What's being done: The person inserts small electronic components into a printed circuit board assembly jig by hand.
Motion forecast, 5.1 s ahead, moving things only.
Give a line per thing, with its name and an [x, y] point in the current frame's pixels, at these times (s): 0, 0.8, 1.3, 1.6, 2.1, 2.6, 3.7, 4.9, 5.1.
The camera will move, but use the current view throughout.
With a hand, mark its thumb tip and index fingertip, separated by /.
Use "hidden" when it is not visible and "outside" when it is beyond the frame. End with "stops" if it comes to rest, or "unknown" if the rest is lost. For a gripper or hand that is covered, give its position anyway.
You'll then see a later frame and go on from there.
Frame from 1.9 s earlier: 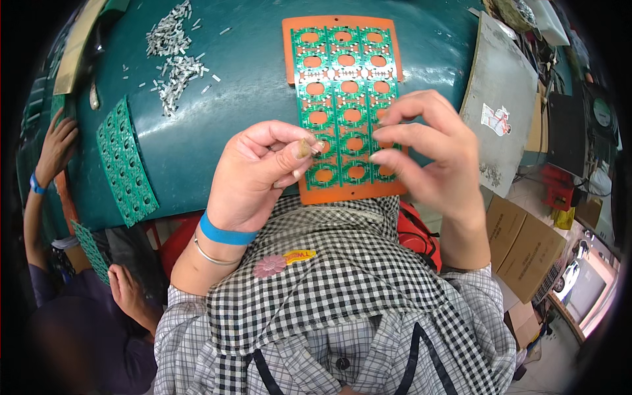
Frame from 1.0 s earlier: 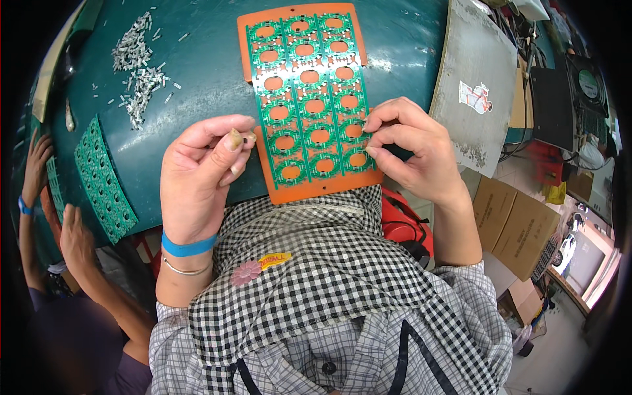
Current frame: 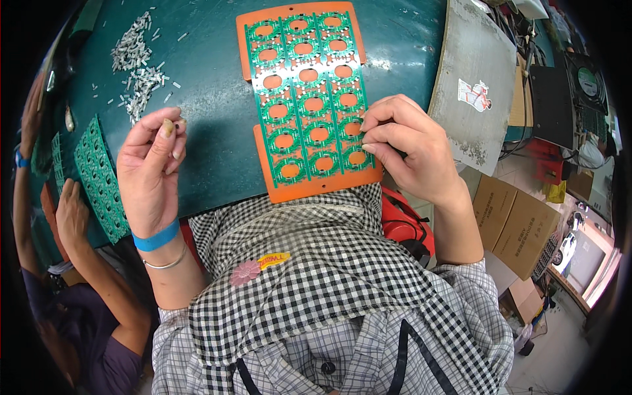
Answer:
green circuit board panel: [311, 90] [311, 90] [311, 90] [311, 90] [311, 90] [311, 90] [311, 90] outside outside
gray metal plate with sticker: [475, 86] [475, 86] [475, 86] [475, 86] [469, 84] [344, 97] [407, 88] [478, 94] [478, 94]
handful of small components: [176, 126] [135, 119] [135, 122] [137, 120] hidden hidden hidden hidden hidden
left hand: [167, 126]/[178, 109] [149, 103]/[147, 94] [149, 104]/[145, 95] [153, 104]/[147, 102] [166, 105]/[156, 77] [260, 120]/[243, 78] [242, 121]/[236, 90] outside outside
right hand: [375, 145]/[377, 139] [372, 144]/[380, 142] [371, 142]/[377, 140] [366, 153]/[373, 146] [495, 120]/[512, 117] [429, 122]/[424, 95] [477, 109]/[475, 89] outside outside

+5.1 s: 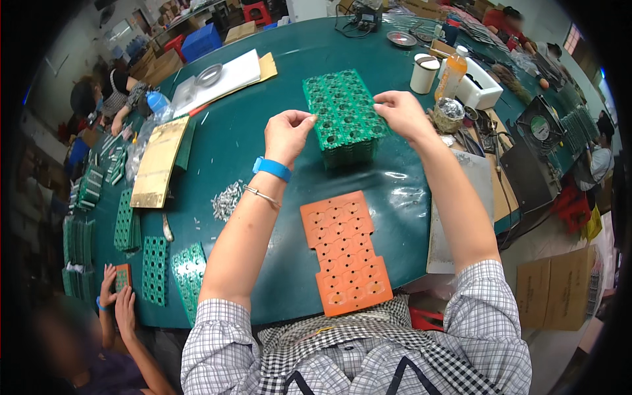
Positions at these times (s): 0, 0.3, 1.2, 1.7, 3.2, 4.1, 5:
green circuit board panel: [345, 109] [337, 105] [338, 104] [338, 104] [338, 120] stops
green circuit board panel: [189, 279] [189, 279] [189, 279] [189, 279] [189, 279] [197, 286] [266, 255]
left hand: [316, 117]/[313, 119] [309, 117]/[306, 118] [310, 117]/[308, 118] [307, 115]/[306, 116] [188, 285]/[167, 272] [180, 286]/[171, 282] [293, 298]/[257, 260]

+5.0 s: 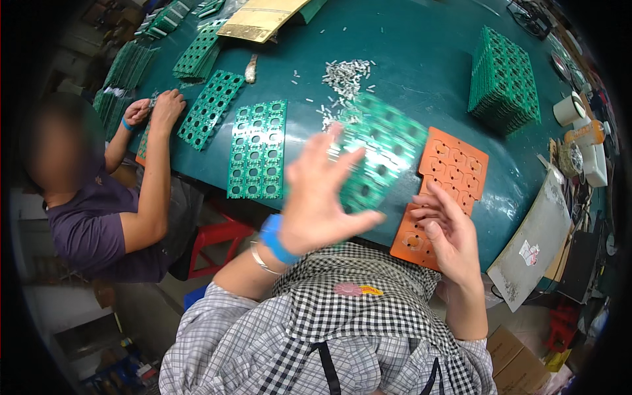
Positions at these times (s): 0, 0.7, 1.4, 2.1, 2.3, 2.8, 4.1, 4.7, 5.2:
green circuit board panel: [375, 150] [440, 200] [443, 199] stops
handful of small components: hidden [337, 118] [340, 120] [390, 156] [382, 148] [388, 159] [387, 174] [387, 177] [391, 182]
left hand: [370, 214]/[362, 149] [342, 123]/[340, 115] [335, 111]/[343, 115] [386, 133]/[402, 143] [377, 124]/[398, 135] [394, 139]/[401, 146] [401, 152]/[415, 159] [401, 158]/[412, 162] [405, 167]/[415, 168]
right hand: [426, 220]/[430, 188] [466, 198]/[485, 168] [447, 176]/[454, 152] [407, 148]/[409, 146] [404, 143]/[408, 139] [414, 144]/[414, 143] [450, 150]/[452, 149] [449, 143]/[451, 141] [446, 148]/[449, 140]

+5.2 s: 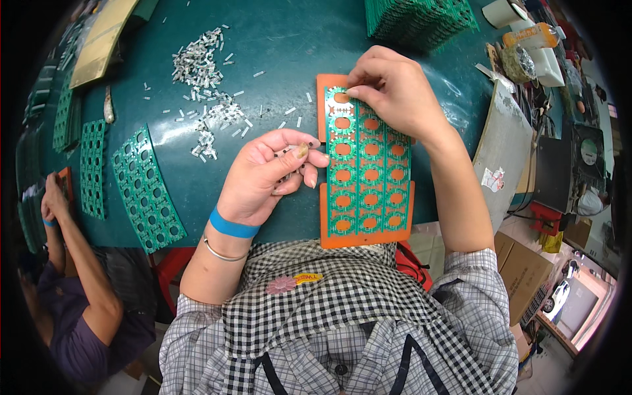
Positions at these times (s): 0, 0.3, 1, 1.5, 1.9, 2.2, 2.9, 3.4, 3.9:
handful of small components: [289, 170] [307, 163] [306, 163] [307, 162] [304, 163] [304, 164] [307, 174] [293, 175] [290, 175]
left hand: [301, 144]/[317, 138] [320, 154]/[332, 155] [322, 153]/[331, 155] [323, 154]/[332, 159] [323, 154]/[331, 159] [322, 154]/[330, 158] [333, 166]/[343, 166] [317, 166]/[331, 161] [313, 169]/[325, 157]
right hand: [354, 93]/[355, 82] [350, 87]/[354, 82] [356, 80]/[359, 78] [348, 79]/[351, 77] [350, 83]/[353, 79] [359, 86]/[359, 77] [347, 163]/[347, 157] [353, 104]/[354, 100] [359, 104]/[359, 98]

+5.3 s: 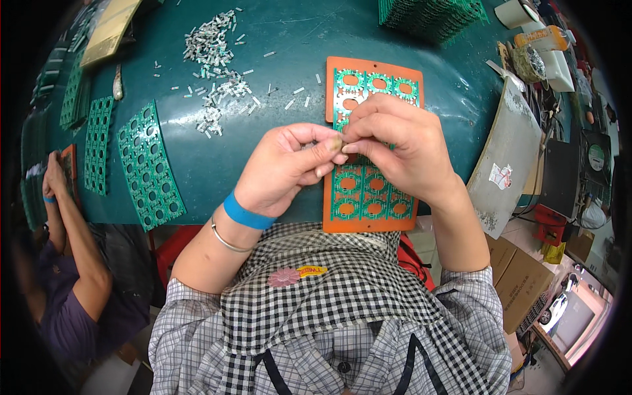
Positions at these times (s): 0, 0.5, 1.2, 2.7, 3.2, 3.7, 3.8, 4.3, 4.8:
handful of small components: [308, 146] [296, 153] [280, 163] [280, 159] [281, 174] [291, 166] [295, 169] [276, 164] [281, 168]
left hand: [333, 141]/[344, 144] [315, 80]/[313, 71] [293, 133]/[300, 134] [279, 130]/[303, 120] [291, 145]/[309, 135] [314, 159]/[321, 152] [320, 167]/[327, 158] [271, 135]/[292, 123] [274, 139]/[295, 131]
right hand: [356, 143]/[355, 132] [367, 115]/[371, 113] [358, 116]/[362, 112] [362, 143]/[366, 138] [360, 142]/[364, 135] [355, 160]/[358, 147] [343, 167]/[350, 156] [365, 171]/[371, 168] [364, 170]/[367, 164]

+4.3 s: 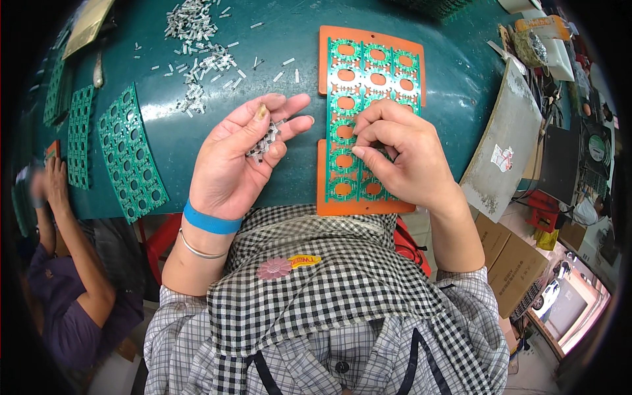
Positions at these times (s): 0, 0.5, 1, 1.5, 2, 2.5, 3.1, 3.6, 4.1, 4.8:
handful of small components: [265, 142] [270, 146] [276, 157] [295, 161] [289, 151] [271, 150] [271, 161] [268, 148] [285, 166] [281, 158]
left hand: [259, 110]/[282, 96] [262, 114]/[286, 106] [275, 123]/[299, 115] [293, 128]/[319, 117] [310, 140]/[328, 143] [271, 113]/[293, 101] [280, 123]/[300, 117] [291, 137]/[304, 136] [322, 161]/[328, 158] [283, 122]/[307, 109]
right hand: [363, 149]/[369, 146] [361, 148]/[365, 142] [358, 148]/[359, 138] [332, 152]/[329, 144] [343, 147]/[350, 139] [361, 174]/[365, 170] [358, 178]/[367, 171] [354, 180]/[357, 175] [343, 169]/[351, 154] [390, 44]/[392, 42]

